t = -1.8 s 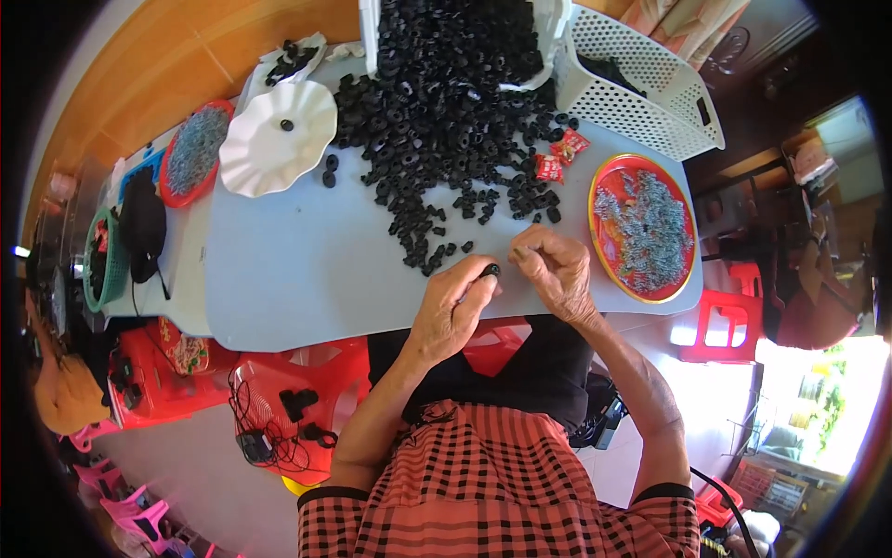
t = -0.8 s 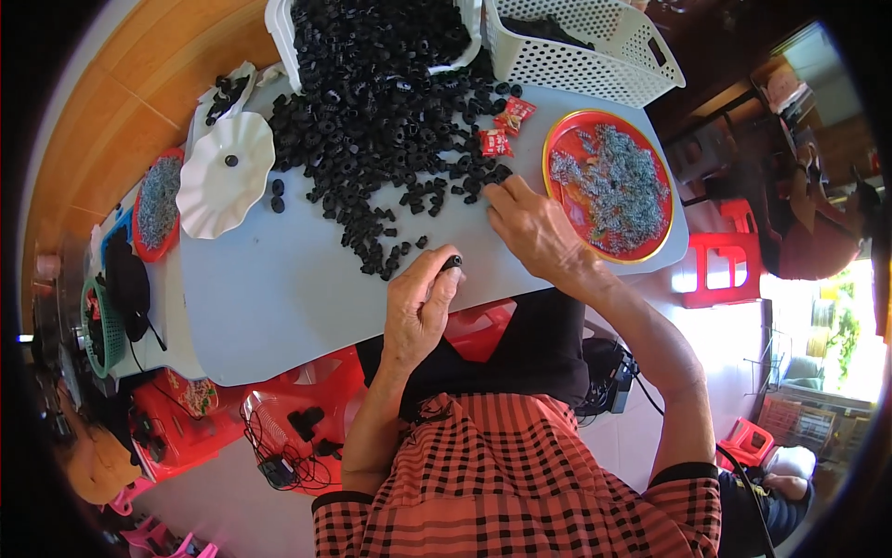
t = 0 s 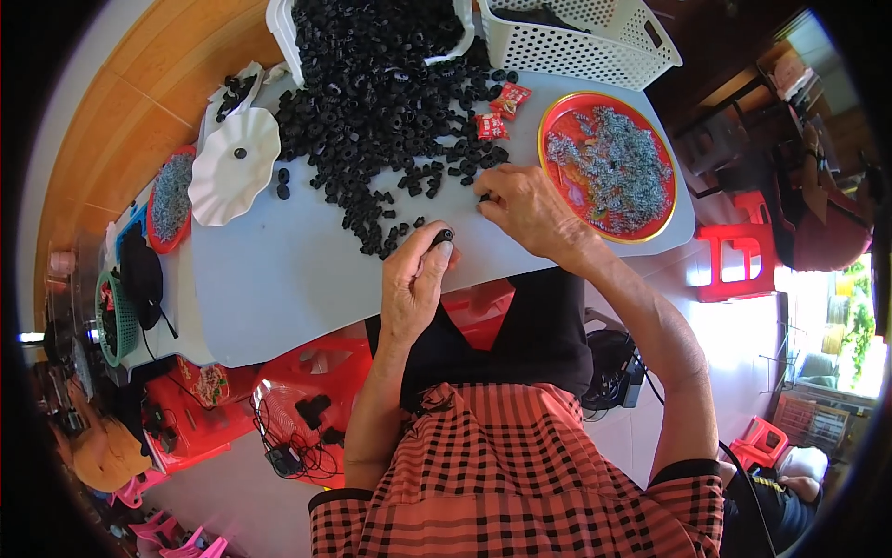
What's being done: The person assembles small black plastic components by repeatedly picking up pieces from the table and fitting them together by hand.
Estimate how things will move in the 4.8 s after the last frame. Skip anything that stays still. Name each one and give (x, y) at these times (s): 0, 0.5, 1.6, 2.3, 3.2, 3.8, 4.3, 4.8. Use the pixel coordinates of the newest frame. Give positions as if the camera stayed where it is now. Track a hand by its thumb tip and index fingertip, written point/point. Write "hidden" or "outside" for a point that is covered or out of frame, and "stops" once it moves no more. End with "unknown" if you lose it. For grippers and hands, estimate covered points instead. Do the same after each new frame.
black oval plastic housing: (442, 237) (442, 238) (443, 233) (450, 236) (445, 222) (441, 223) (440, 225) (503, 94)
small black plastic insert: (485, 198) (454, 233) (449, 228) (456, 235) hidden hidden hidden hidden
left hand: (447, 245)/(449, 229) (448, 243)/(451, 227) (445, 240)/(454, 228) (452, 242)/(457, 243) (447, 228)/(456, 233) (434, 226)/(445, 225) (436, 224)/(442, 234) (421, 251)/(448, 261)
right hand: (487, 203)/(487, 191) (470, 226)/(452, 226) (463, 224)/(446, 219) (467, 228)/(453, 225) (457, 217)/(449, 211) (446, 248)/(441, 206) (439, 250)/(439, 210) (498, 115)/(500, 76)

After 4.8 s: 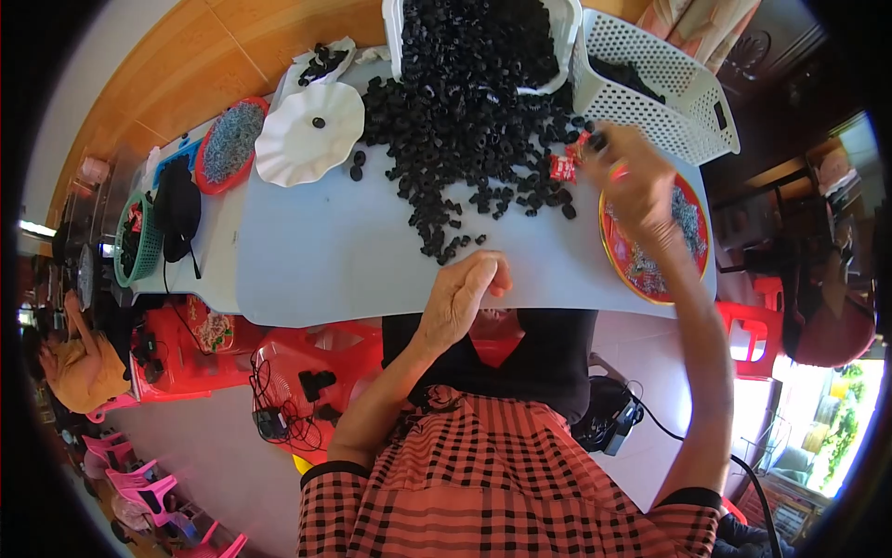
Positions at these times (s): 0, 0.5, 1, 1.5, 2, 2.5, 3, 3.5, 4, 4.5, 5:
black oval plastic housing: hidden hidden (529, 184) (506, 243) (511, 241) (498, 247) (502, 246) (518, 248) stops
tiny metal spring: hidden hidden hidden hidden hidden hidden hidden (571, 211) (519, 237) stops
left hand: (488, 261)/(505, 277) (502, 267)/(510, 269) (491, 254)/(500, 253) (507, 249)/(500, 233) (507, 252)/(511, 234) (496, 252)/(496, 242) (502, 252)/(502, 241) (519, 255)/(519, 243) (515, 257)/(514, 245) (516, 250)/(514, 241) (517, 249)/(514, 242)
right hand: (586, 159)/(600, 126) (520, 170)/(512, 151) (522, 188)/(527, 177) (519, 257)/(515, 239) (522, 248)/(520, 230) (654, 190)/(653, 182) (655, 188)/(651, 179) (579, 211)/(573, 203) (525, 239)/(524, 230) (521, 236)/(521, 227) (521, 241)/(517, 220)

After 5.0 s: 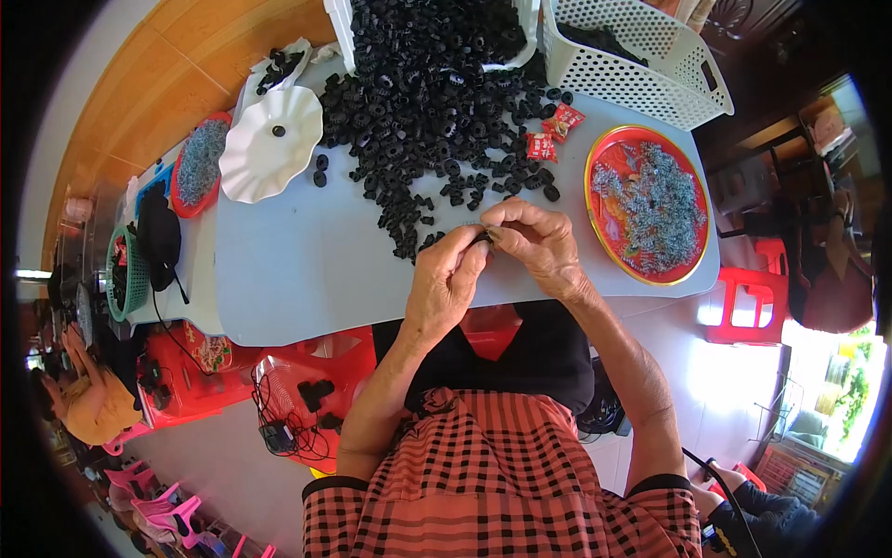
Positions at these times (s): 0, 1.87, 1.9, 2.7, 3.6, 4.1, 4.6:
black oval plastic housing: (482, 239) (482, 266) (484, 265) (482, 264) (476, 260) (477, 262) (472, 256)
small black plastic insert: hidden hidden hidden (507, 220) (508, 229) (515, 239) (481, 245)
left hand: (487, 245)/(486, 236) (481, 278)/(485, 261) (482, 277)/(486, 261) (481, 273)/(484, 259) (475, 269)/(479, 254) (476, 270)/(479, 256) (474, 263)/(479, 248)
right hand: (492, 235)/(485, 212) (467, 194)/(458, 186) (461, 190)/(452, 183) (512, 227)/(506, 216) (513, 239)/(509, 222) (526, 250)/(523, 241) (487, 247)/(479, 241)

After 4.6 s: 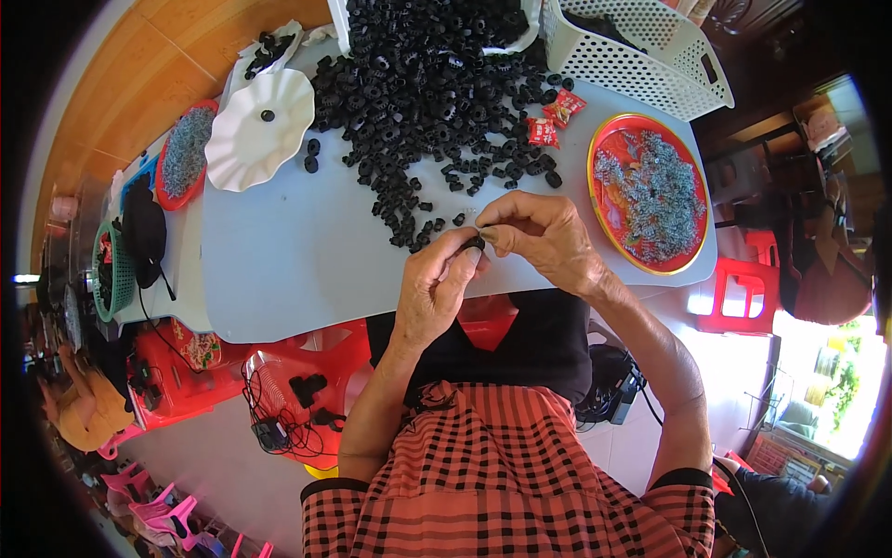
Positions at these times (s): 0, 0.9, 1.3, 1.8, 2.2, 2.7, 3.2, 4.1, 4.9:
black oval plastic housing: (472, 244) (476, 239) (472, 240) (477, 232) (475, 229) (475, 224) (481, 220) (480, 229) (476, 220)
left hand: (474, 252)/(479, 236) (476, 248)/(483, 236) (473, 246)/(482, 233) (476, 237)/(485, 226) (477, 237)/(486, 226) (477, 231)/(484, 216) (479, 228)/(489, 219) (480, 232)/(493, 230) (479, 226)/(489, 221)

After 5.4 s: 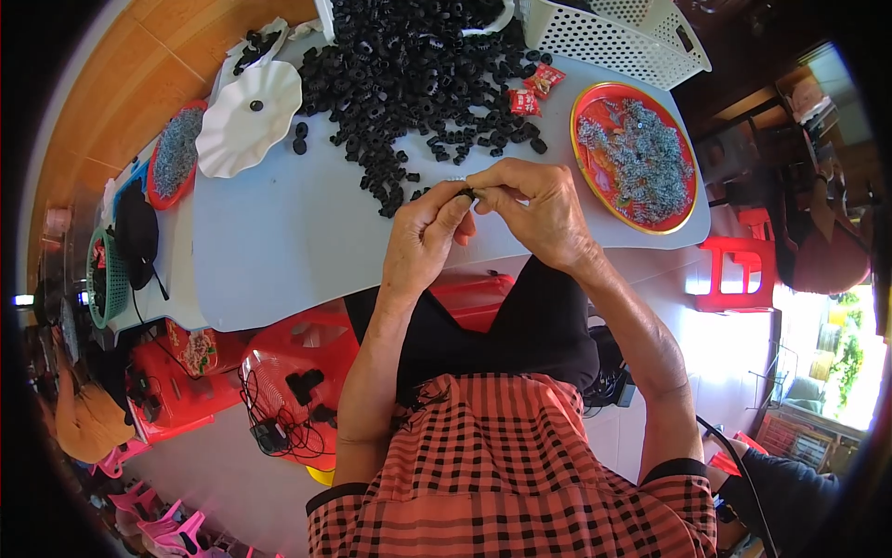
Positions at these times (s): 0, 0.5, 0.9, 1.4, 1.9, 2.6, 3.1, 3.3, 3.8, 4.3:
black oval plastic housing: (466, 194) (467, 198) (463, 192) (470, 194) (478, 193) (510, 163) hidden hidden hidden hidden
small black plastic insert: hidden hidden hidden hidden hidden hidden hidden (460, 156) (467, 189) (489, 181)
left hand: (468, 197)/(479, 194) (470, 203)/(476, 192) (466, 193)/(477, 194) (461, 197)/(474, 197) (460, 196)/(477, 189) (437, 200)/(464, 201) (475, 246)/(474, 238) (472, 245)/(475, 237) (464, 239)/(467, 232) (452, 194)/(453, 177)
right hand: (487, 194)/(474, 181) (489, 199)/(476, 185) (483, 195)/(470, 179) (472, 219)/(467, 174) (481, 214)/(481, 168) (504, 175)/(509, 145) outside (484, 154)/(478, 141) (478, 201)/(478, 190) (495, 194)/(494, 176)

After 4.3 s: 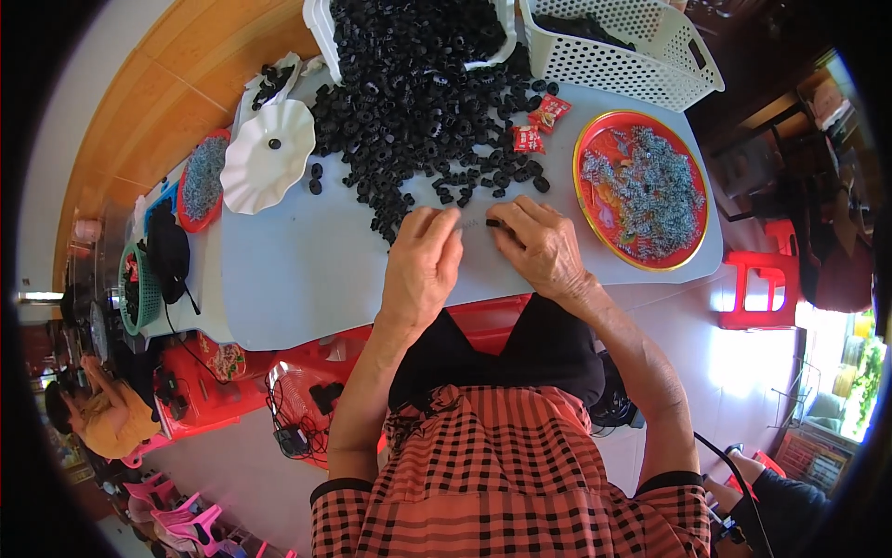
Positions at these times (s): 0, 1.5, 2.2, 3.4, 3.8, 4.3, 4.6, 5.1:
small black plastic insert: (492, 222) (491, 220) (491, 220) (492, 227) (483, 237) (473, 242) (468, 252) (465, 253)
black oval plastic housing: hidden hidden (473, 251) (456, 259) stops
left hand: (456, 235)/(457, 218) (452, 201)/(445, 189) (483, 258)/(478, 243) (459, 266)/(460, 249) (459, 263)/(462, 248) stops
right hand: (500, 232)/(497, 216) (511, 231)/(505, 215) (491, 250)/(484, 238) (503, 232)/(495, 219) (490, 237)/(478, 233) (478, 241)/(471, 235) (480, 248)/(462, 243) (478, 248)/(463, 243)

